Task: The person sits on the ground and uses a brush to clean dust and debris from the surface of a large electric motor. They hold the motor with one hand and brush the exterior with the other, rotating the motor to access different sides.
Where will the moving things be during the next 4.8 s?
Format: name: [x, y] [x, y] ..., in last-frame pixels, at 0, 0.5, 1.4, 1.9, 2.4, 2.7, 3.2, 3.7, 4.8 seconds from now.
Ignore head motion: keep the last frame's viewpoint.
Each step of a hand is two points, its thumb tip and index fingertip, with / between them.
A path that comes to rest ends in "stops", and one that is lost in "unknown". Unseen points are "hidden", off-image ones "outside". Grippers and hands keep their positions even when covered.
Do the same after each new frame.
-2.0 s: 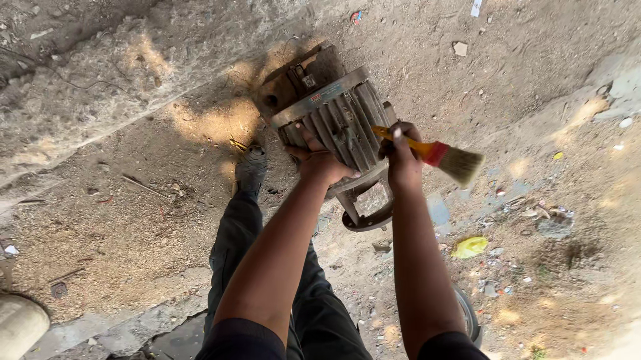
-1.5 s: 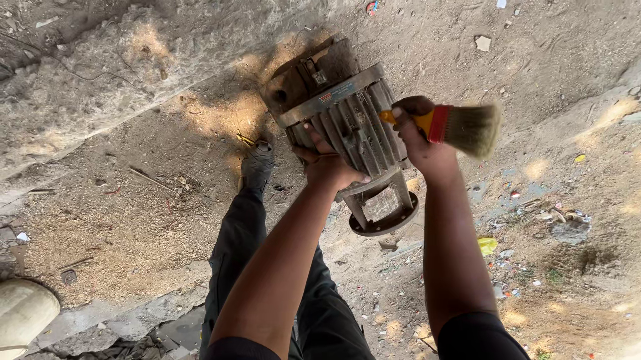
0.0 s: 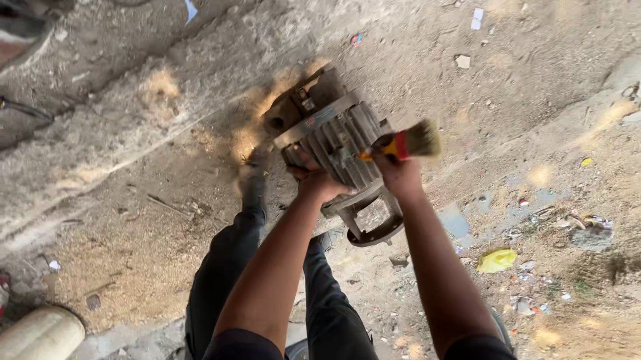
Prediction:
paint brush with yellow and red handle: [401, 146] [374, 144] [388, 120] [372, 138] [374, 147] [388, 150] [397, 140] [390, 136] [377, 136]
large finned electric motor: [343, 155] [340, 166] [348, 170] [348, 177] stops
left hand: [357, 193]/[331, 157] [357, 207]/[338, 173] [318, 159]/[303, 138] [318, 157]/[308, 150] [320, 160]/[309, 154] [321, 158]/[309, 152] [320, 156]/[309, 149] [316, 156]/[307, 149] [322, 159]/[309, 150]
right hand: [373, 148]/[380, 145] [361, 152]/[360, 141] [365, 137]/[361, 124] [364, 144]/[360, 136] [368, 153]/[371, 152] [371, 159]/[366, 152] [369, 153]/[365, 141] [363, 152]/[359, 144] [353, 151]/[360, 150]

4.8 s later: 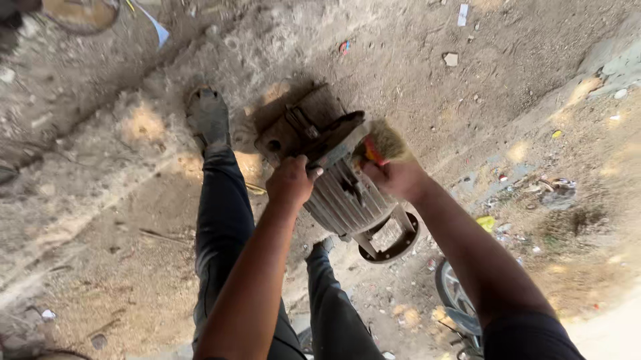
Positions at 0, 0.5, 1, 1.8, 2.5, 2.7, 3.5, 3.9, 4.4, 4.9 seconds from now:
paint brush with yellow and red handle: [377, 148] [391, 125] [378, 132] [376, 140] [367, 138] [358, 142] [377, 134] [370, 142] [389, 132] [376, 137]
large finned electric motor: [352, 187] [353, 187] [354, 186] [356, 187] [355, 189] [353, 189] [355, 187] [357, 189] [364, 185] [366, 184]
left hand: [320, 171]/[304, 162] [320, 170]/[303, 165] [321, 170]/[304, 168] [324, 171]/[306, 168] [322, 171]/[305, 167] [323, 173]/[305, 164] [325, 172]/[306, 164] [326, 170]/[307, 162] [337, 167]/[318, 162] [343, 164]/[325, 159]
right hand: [355, 165]/[360, 162] [365, 152]/[364, 146] [362, 147]/[365, 144] [366, 151]/[362, 138] [360, 152]/[355, 138] [364, 149]/[357, 135] [360, 160]/[352, 145] [353, 156]/[354, 150] [373, 149]/[366, 132] [369, 159]/[369, 148]

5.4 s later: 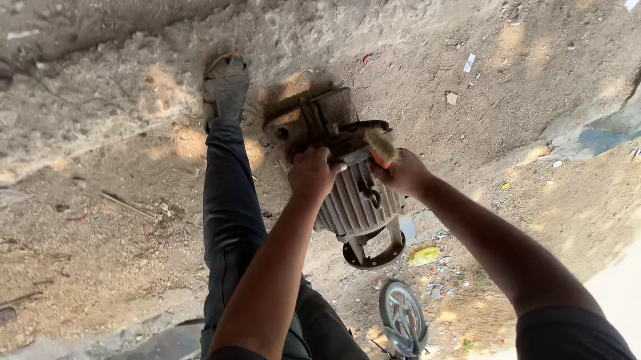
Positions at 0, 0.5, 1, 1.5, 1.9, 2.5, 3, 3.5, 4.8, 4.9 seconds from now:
paint brush with yellow and red handle: [381, 152] [387, 162] [403, 148] [421, 139] [387, 169] [407, 148] [377, 162] [382, 174] [385, 164] [391, 163]
right hand: [376, 161]/[379, 157] [381, 171]/[383, 168] [384, 163]/[380, 154] [387, 161]/[383, 158] [388, 169]/[385, 168] [387, 168]/[381, 166] [375, 169]/[371, 171] [372, 167]/[373, 163] stops

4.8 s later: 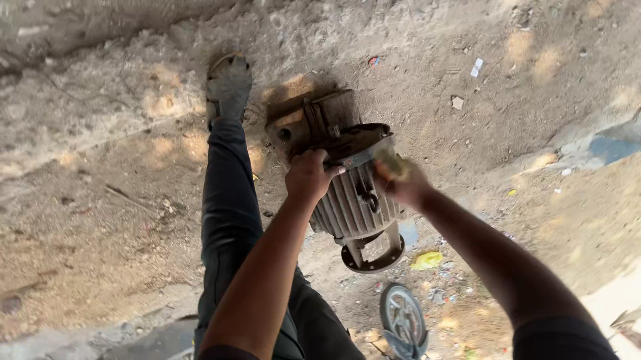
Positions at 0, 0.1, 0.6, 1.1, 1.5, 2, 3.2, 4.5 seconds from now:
paint brush with yellow and red handle: [388, 167] [393, 167] [403, 158] [389, 166] [428, 201] [388, 247] [369, 220] [385, 173]
large finned electric motor: [360, 197] [359, 196] [359, 196] [357, 196] [349, 194] [349, 189] [344, 189] [351, 193]
left hand: [343, 170]/[323, 157] [343, 171]/[323, 159] [344, 171]/[325, 159] [340, 170]/[321, 159] [326, 173]/[307, 165] [312, 167]/[299, 154] [299, 168]/[286, 152] [327, 164]/[314, 155]
right hand: [379, 170]/[378, 162] [379, 171]/[377, 161] [377, 168]/[380, 168] [380, 166]/[379, 164] [409, 184]/[403, 176] [375, 213]/[379, 210] [359, 201]/[363, 197] [379, 176]/[376, 169]

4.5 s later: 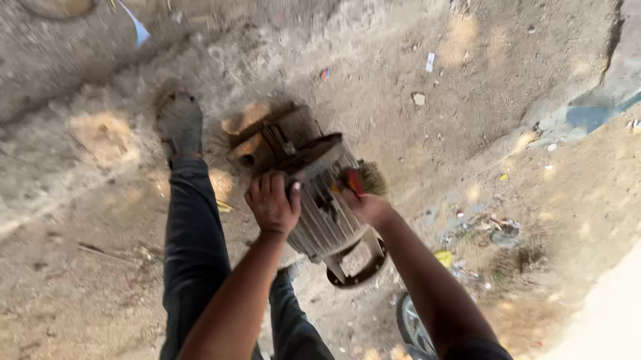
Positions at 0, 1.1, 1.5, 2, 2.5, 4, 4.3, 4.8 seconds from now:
paint brush with yellow and red handle: [358, 181] [379, 198] [386, 205] [383, 198] [390, 218] [334, 168] [341, 178] [346, 196]
left hand: [297, 182]/[284, 175] [310, 183]/[296, 173] [314, 182]/[298, 171] [315, 183]/[300, 173] [293, 179]/[262, 166] [306, 152]/[286, 180] [311, 153]/[288, 184] [309, 152]/[286, 177]
right hand: [352, 185]/[347, 178] [353, 189]/[349, 183] [357, 184]/[352, 177] [357, 192]/[358, 187] [400, 236]/[403, 219] [340, 179]/[337, 170] [345, 185]/[346, 178] [350, 199]/[350, 196]

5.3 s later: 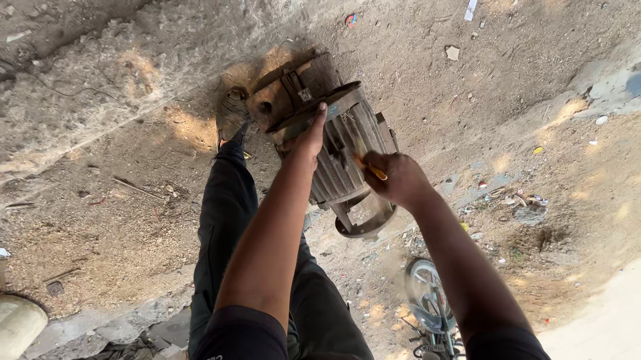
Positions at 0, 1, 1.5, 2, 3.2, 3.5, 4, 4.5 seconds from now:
paint brush with yellow and red handle: [364, 164] [367, 171] [348, 139] [358, 189] [377, 187] [366, 182] [357, 209] [347, 206]
left hand: [323, 105]/[280, 144] [312, 100]/[284, 128] [308, 100]/[293, 122] [313, 99]/[274, 137] [320, 96]/[276, 135] [319, 95]/[279, 128] [322, 87]/[284, 111] [297, 124]/[299, 129]
right hand: [366, 174]/[366, 167] [363, 168]/[364, 162] [355, 160]/[355, 150] [357, 191]/[357, 182] [365, 187]/[367, 182] [361, 189]/[362, 186] [352, 203]/[354, 193] [340, 195]/[343, 167]

